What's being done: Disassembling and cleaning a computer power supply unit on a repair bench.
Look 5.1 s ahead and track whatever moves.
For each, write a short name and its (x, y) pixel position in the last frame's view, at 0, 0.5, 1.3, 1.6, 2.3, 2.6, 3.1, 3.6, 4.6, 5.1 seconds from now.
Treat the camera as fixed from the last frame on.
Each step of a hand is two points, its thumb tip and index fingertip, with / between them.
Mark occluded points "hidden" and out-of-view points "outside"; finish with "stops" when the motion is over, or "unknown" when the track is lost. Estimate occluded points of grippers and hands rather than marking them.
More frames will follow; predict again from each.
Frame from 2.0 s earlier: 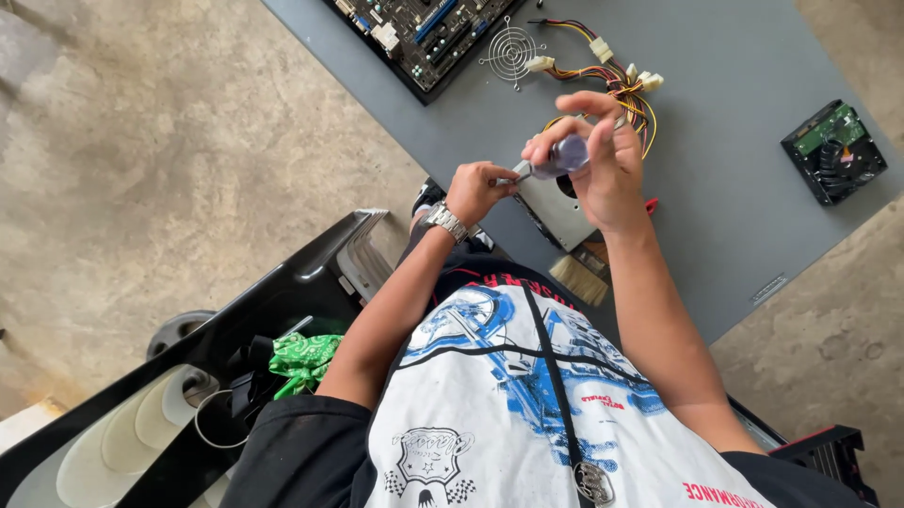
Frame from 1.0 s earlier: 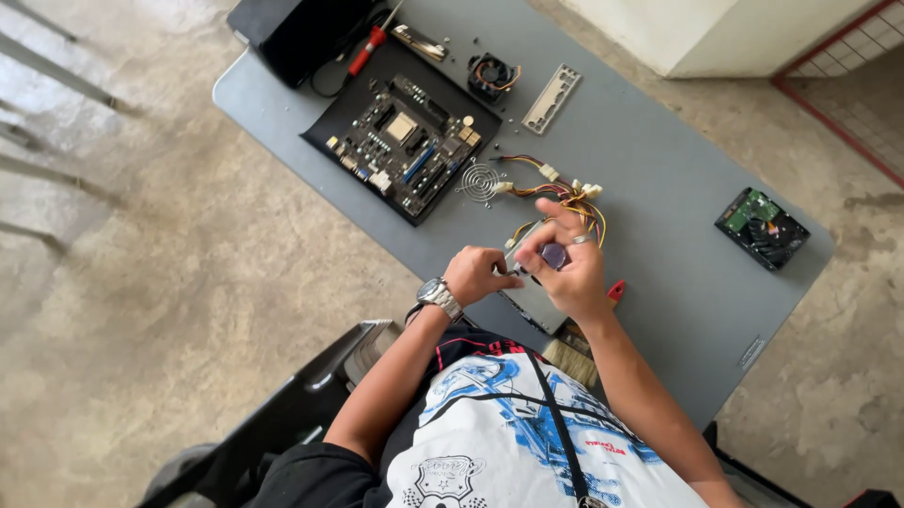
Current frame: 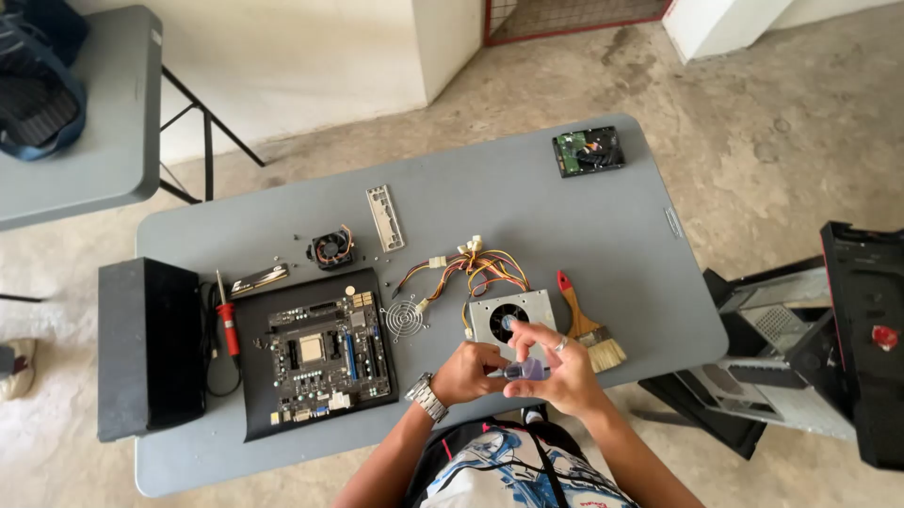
screwdriver with clear purple handle: (516, 371) (508, 376) (500, 381) (490, 372) (496, 366) (522, 354) (617, 352) (633, 357) (644, 361) (662, 382)
left hand: (518, 383)/(503, 378) (503, 385)/(500, 352) (501, 389)/(499, 370) (504, 379)/(487, 371) (503, 378)/(487, 370) (489, 377)/(492, 366) (494, 371)/(488, 371) (476, 359)/(471, 366) (525, 364)/(529, 360) (560, 363)/(565, 357)
right hand: (504, 394)/(512, 331) (498, 383)/(505, 364) (491, 388)/(494, 351) (483, 405)/(488, 345) (478, 386)/(486, 350) (515, 365)/(522, 336) (625, 350)/(643, 334) (645, 354)/(665, 341) (670, 356)/(689, 350) (697, 379)/(705, 383)

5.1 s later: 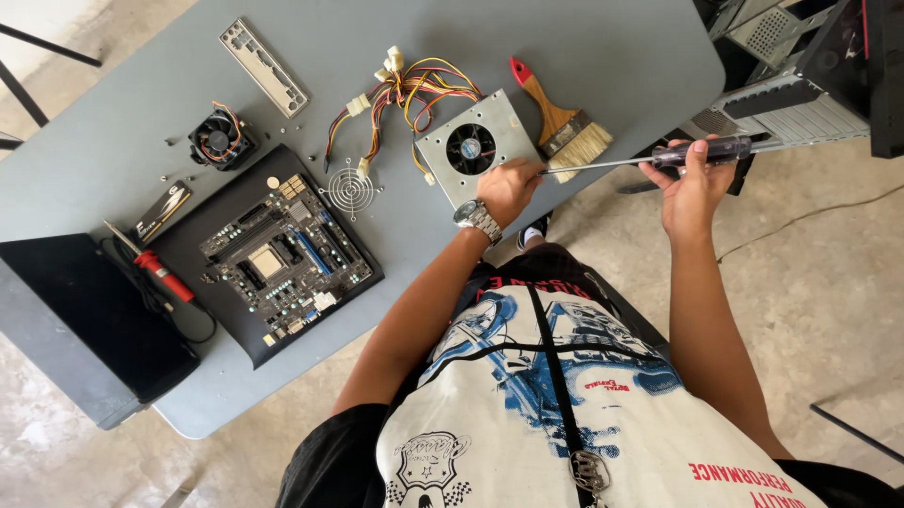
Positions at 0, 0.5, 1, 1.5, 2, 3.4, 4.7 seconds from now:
screwdriver with clear purple handle: (658, 158) (659, 147) (639, 141) (621, 145) (644, 152) (575, 170) (617, 168)
left hand: (540, 179)/(544, 170) (542, 179)/(543, 174) (541, 182)/(539, 178) (542, 185)/(542, 175) (535, 187)/(533, 175) (534, 185)/(526, 189) (538, 181)/(536, 172)
right hand: (699, 139)/(707, 140) (701, 125)/(709, 120) (654, 127)/(680, 100) (615, 140)/(641, 105) (675, 131)/(701, 122) (558, 173)/(565, 163) (670, 125)/(630, 118)

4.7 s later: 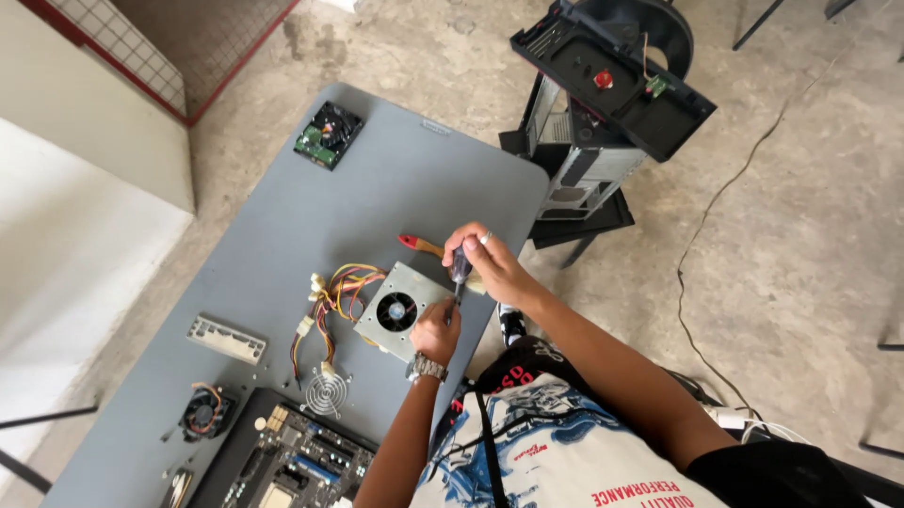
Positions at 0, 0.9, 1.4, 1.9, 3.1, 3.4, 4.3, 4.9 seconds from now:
screwdriver with clear purple handle: (459, 275) (480, 287) (468, 270) (456, 281) (447, 284) (446, 286) (444, 269) (455, 281)
left hand: (457, 305)/(452, 299) (470, 304)/(462, 302) (467, 291)/(456, 302) (458, 302)/(454, 309) (461, 296)/(452, 297) (463, 298)/(450, 304) (462, 293)/(447, 280) (465, 290)/(454, 294)
right hand: (468, 237)/(448, 244) (456, 267)/(479, 299) (452, 260)/(464, 248) (450, 287)/(442, 265) (453, 271)/(444, 258) (456, 258)/(439, 250) (443, 230)/(434, 244) (447, 252)/(441, 258)

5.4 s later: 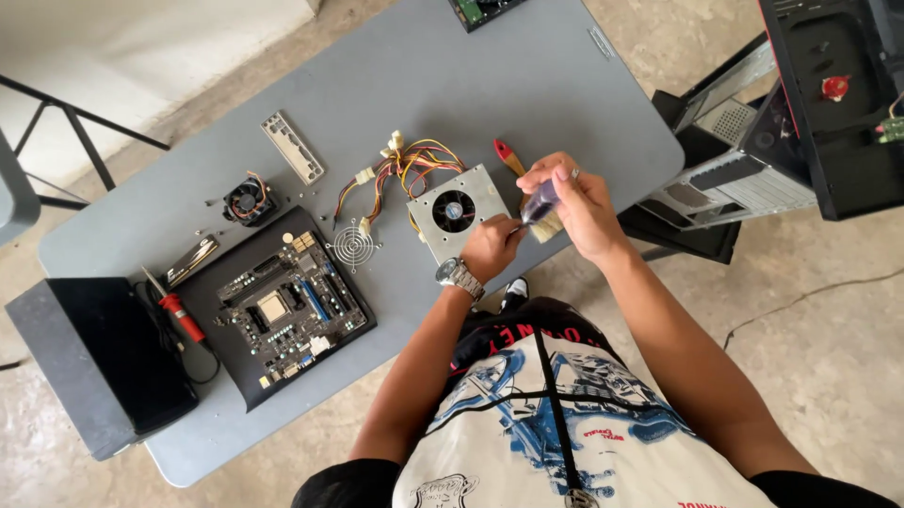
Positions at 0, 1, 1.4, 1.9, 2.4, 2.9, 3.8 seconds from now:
screwdriver with clear purple handle: (533, 212) (531, 206) (538, 196) (533, 184) (522, 179) (526, 185) (616, 206)
left hand: (526, 230)/(523, 228) (517, 237)/(512, 232) (519, 235)/(514, 229) (518, 236)/(511, 229) (519, 235)/(514, 232) (516, 235)/(514, 232) (518, 247)/(515, 229)
right hand: (556, 173)/(526, 182) (567, 192)/(561, 176) (556, 175)/(548, 162) (520, 178)/(538, 162) (549, 177)/(539, 156) (588, 153)/(536, 167) (706, 182)/(668, 180)

